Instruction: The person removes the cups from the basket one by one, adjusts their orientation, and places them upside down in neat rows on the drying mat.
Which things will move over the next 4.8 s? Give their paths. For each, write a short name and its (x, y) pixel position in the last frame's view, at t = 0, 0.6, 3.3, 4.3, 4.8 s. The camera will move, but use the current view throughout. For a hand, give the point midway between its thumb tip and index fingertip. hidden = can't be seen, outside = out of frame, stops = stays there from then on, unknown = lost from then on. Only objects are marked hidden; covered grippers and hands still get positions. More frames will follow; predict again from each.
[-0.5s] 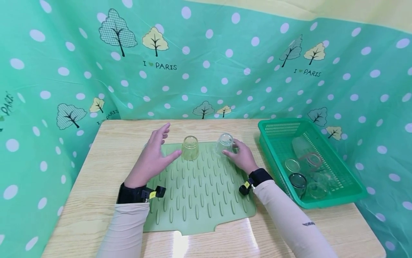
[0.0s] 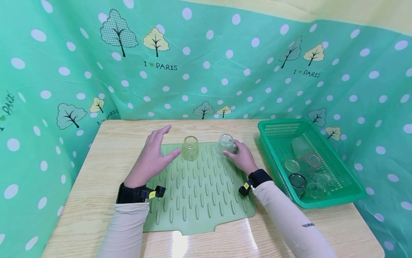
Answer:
left hand: (172, 138) (173, 138) (163, 134) stops
right hand: (223, 147) (223, 146) (300, 155) (300, 154) unknown

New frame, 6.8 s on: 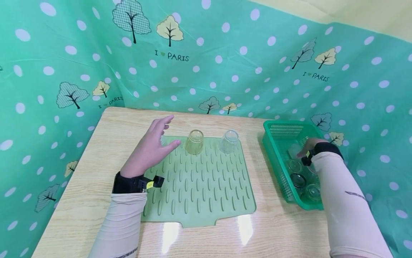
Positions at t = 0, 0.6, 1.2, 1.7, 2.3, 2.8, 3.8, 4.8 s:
frosted pale green cup: (296, 151) (304, 148) (314, 120) (285, 123) (237, 147) (215, 155) (201, 162) (171, 162)
right hand: (301, 156) (308, 148) (316, 119) (285, 124) (236, 148) (215, 156) (200, 163) (200, 184)

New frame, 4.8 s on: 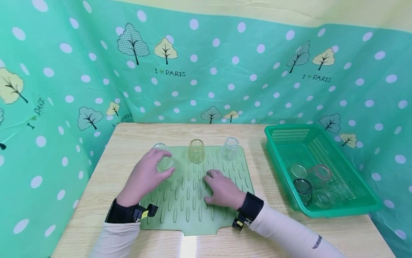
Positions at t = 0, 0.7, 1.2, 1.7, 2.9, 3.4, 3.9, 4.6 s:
frosted pale green cup: (167, 166) (158, 170) (159, 174) (161, 174) (159, 174) (156, 172) stops
left hand: (169, 163) (158, 163) (159, 167) (161, 169) (159, 167) (159, 159) (182, 153) (203, 155)
right hand: (200, 190) (201, 191) (201, 190) (201, 189) (204, 186) (225, 162) (270, 140) (294, 168)

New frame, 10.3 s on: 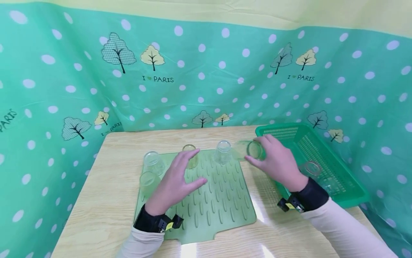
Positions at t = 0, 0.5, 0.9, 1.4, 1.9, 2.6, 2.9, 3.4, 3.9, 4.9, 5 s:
translucent green cup: (247, 150) (213, 166) (206, 171) (199, 176) (193, 173) (193, 174) (194, 176) (190, 175) (191, 177) stops
left hand: (200, 165) (205, 168) (207, 172) (201, 173) (195, 169) (195, 172) (195, 174) (191, 173) (189, 171) (186, 156) (187, 156)
right hand: (249, 151) (215, 166) (203, 173) (208, 176) (232, 193) (232, 194) (232, 194) (230, 192) (218, 165) (210, 156) (210, 156)

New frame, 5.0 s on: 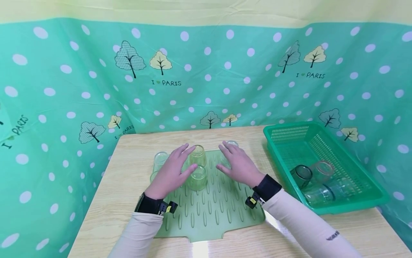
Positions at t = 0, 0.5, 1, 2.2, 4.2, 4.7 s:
dark smoky gray cup: (301, 176) (301, 176) (301, 176) (296, 172) (298, 174) (305, 152)
left hand: (193, 156) (194, 158) (195, 157) (186, 148) (198, 156) (205, 160)
right hand: (216, 156) (216, 157) (222, 156) (296, 175) (297, 176) (308, 149)

